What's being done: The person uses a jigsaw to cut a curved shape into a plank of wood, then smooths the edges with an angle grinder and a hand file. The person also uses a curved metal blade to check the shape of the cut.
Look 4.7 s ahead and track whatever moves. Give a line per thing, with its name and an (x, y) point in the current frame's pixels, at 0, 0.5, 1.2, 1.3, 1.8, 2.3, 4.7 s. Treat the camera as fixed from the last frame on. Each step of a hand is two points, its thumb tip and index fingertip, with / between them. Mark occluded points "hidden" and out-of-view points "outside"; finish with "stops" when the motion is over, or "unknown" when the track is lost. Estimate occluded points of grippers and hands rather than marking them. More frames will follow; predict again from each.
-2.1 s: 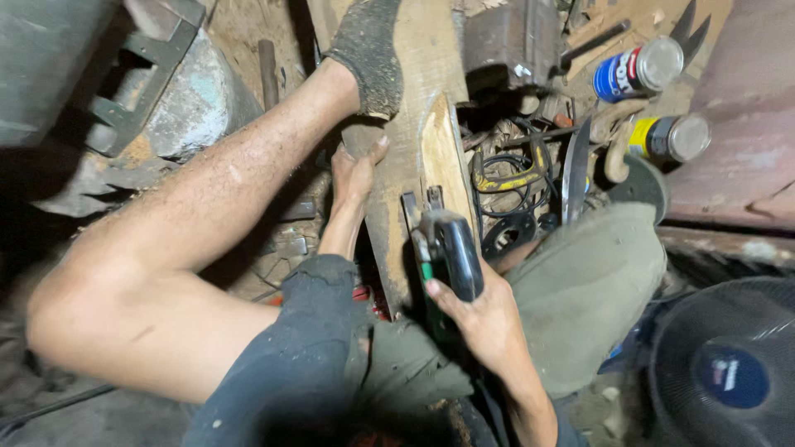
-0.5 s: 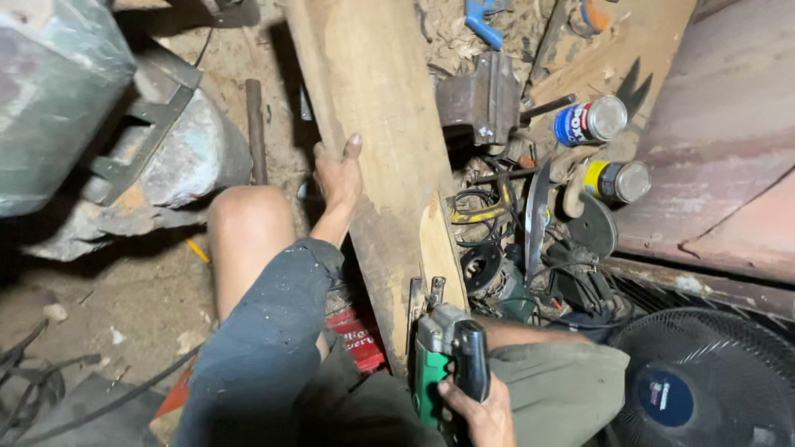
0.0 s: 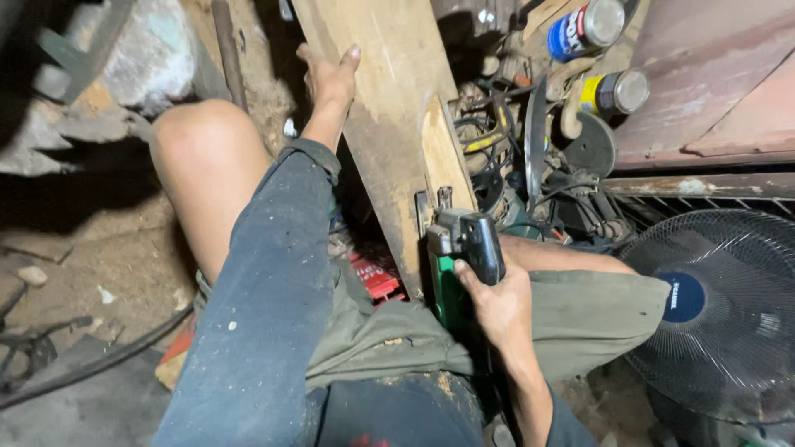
green and black jigsaw: (463, 252) (472, 262) (467, 256) (467, 251) (460, 236) (459, 227) (447, 193)
wooden plank: (395, 93) (368, 73) (375, 86) (372, 90) (372, 102) (381, 109) (366, 122)
left hand: (355, 54)/(291, 48) (335, 55)/(266, 55) (337, 53)/(274, 53) (340, 57)/(281, 54) (331, 51)/(287, 43) (325, 35)/(326, 42) (382, 31)/outside
right hand: (456, 266)/(465, 258) (466, 276)/(479, 254) (457, 277)/(467, 264) (461, 277)/(467, 268) (466, 268)/(474, 259) (467, 254)/(474, 248) (456, 216)/(456, 214)

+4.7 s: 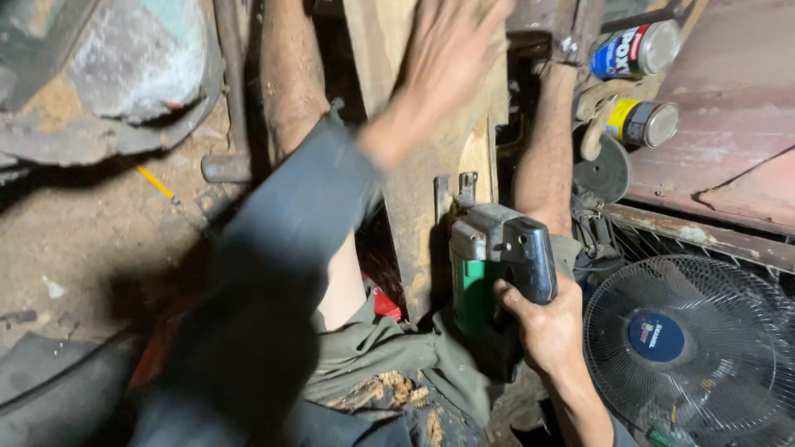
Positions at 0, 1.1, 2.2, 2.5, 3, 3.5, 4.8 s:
green and black jigsaw: (499, 258) (496, 253) (496, 239) (504, 239) (492, 234) stops
wooden plank: (432, 147) (428, 102) (424, 94) (425, 89) stops
left hand: (492, 45)/outside (439, 187)/(409, 149) (435, 184)/(408, 145) (436, 191)/(410, 148) (431, 187)/(413, 150) stops
right hand: (503, 289)/(503, 285) (503, 283)/(500, 279) (508, 273)/(507, 269) (512, 268)/(514, 263) (501, 268)/(503, 266) (498, 266)/(500, 262) (497, 261)/(500, 257)

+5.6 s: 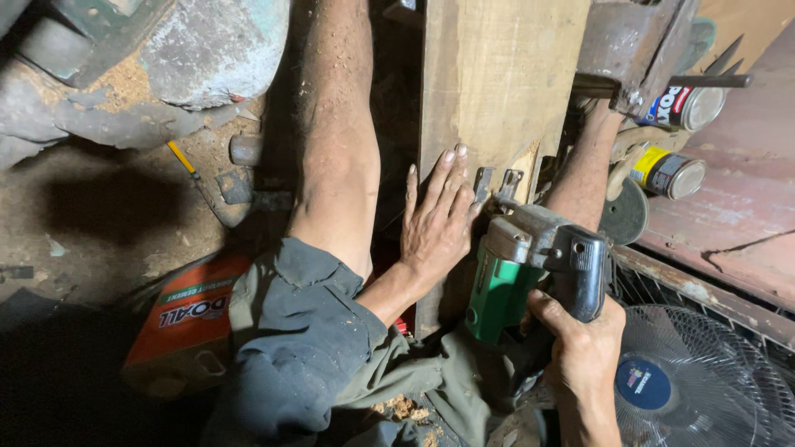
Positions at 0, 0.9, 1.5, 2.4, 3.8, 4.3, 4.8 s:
green and black jigsaw: (534, 263) (535, 260) (535, 259) (532, 263) (542, 248) (544, 244) (522, 285)
wooden plank: (494, 104) (493, 105) (489, 102) (504, 95) (501, 71) (482, 57) (472, 57)
left hand: (472, 205)/(467, 178) (475, 201)/(469, 189) (473, 199)/(465, 194) (478, 200)/(468, 190) (480, 194)/(473, 191) (458, 159)/(424, 126) (447, 191)/(411, 160)
right hand: (536, 299)/(539, 292) (538, 297)/(541, 288) (535, 294)/(539, 286) (530, 294)/(535, 288) (532, 282)/(530, 281) (533, 273)/(541, 270) (511, 307)/(518, 308)

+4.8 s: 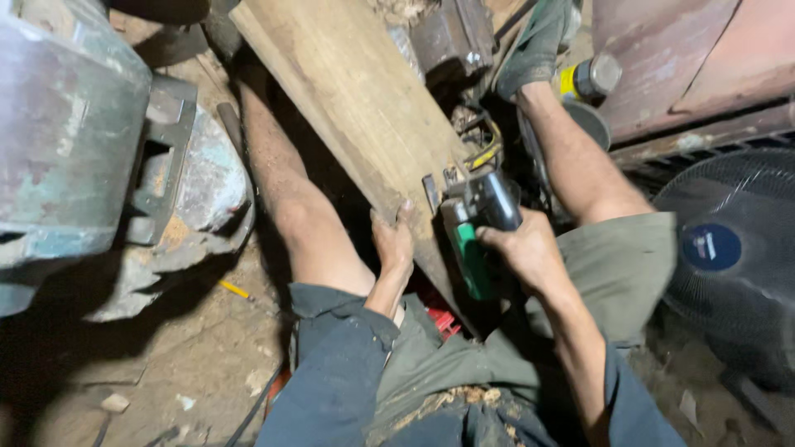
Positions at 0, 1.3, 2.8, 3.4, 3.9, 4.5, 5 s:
green and black jigsaw: (479, 216) (512, 202) (499, 204) (494, 203) (490, 202) (496, 194) (496, 190)
wooden plank: (366, 124) (399, 128) (394, 136) (394, 133) stops
left hand: (409, 203)/(380, 204) (533, 213)/(496, 195) (513, 218)/(488, 197) (509, 220)/(483, 195) (506, 223)/(477, 192) (511, 213)/(485, 186) (512, 209)/(485, 183)
right hand: (483, 233)/(492, 233) (490, 176)/(481, 186) (475, 187)/(466, 196) stops

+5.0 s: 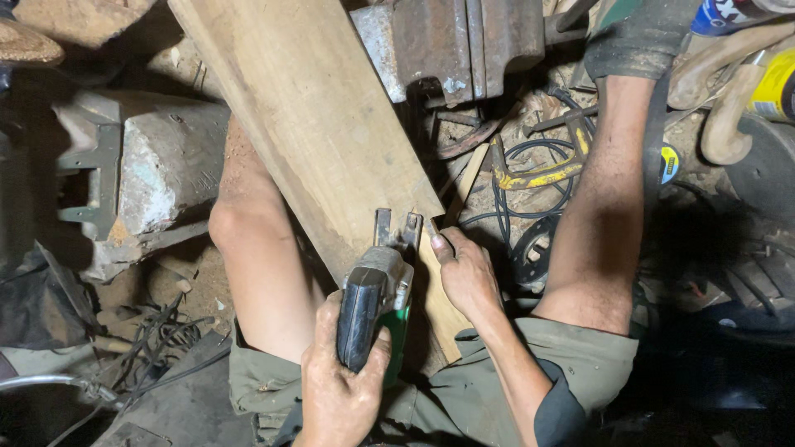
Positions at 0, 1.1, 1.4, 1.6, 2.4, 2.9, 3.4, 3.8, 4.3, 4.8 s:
green and black jigsaw: (373, 302) (375, 293) (378, 296) (377, 291) (379, 283) (378, 280) (380, 276) (377, 275) (381, 271) (380, 269)
left hand: (382, 336)/(353, 292) (386, 326)/(356, 280) (391, 325)/(359, 280) (390, 325)/(359, 282) (390, 320)/(361, 279) (386, 319)/(360, 271) (387, 315)/(360, 270) (382, 317)/(358, 264) (388, 312)/(361, 265) (388, 312)/(365, 267)

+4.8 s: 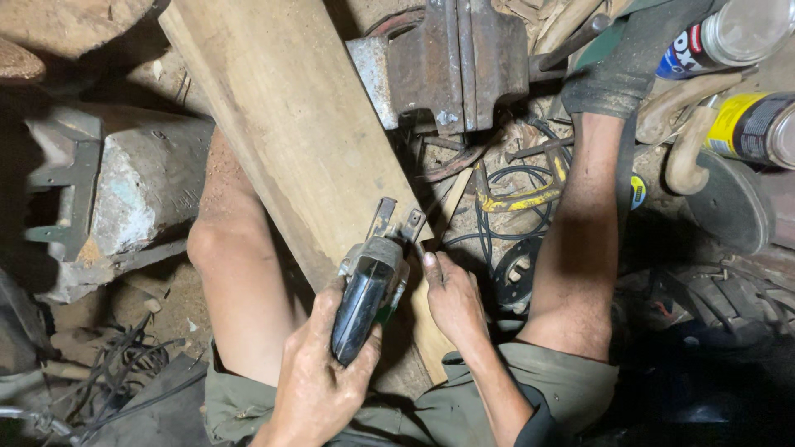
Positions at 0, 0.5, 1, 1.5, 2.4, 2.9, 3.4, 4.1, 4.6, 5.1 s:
green and black jigsaw: (368, 292) (370, 288) (372, 284) (373, 281) (378, 273) (380, 269) (381, 266) (384, 261) (385, 258) (388, 254)
left hand: (375, 335)/(353, 291) (374, 331)/(354, 281) (375, 327)/(356, 280) (373, 326)/(358, 277) (376, 318)/(364, 264) (376, 315)/(362, 259) (378, 314)/(367, 253) (378, 311)/(370, 251) (380, 308)/(371, 246) (382, 302)/(371, 238)

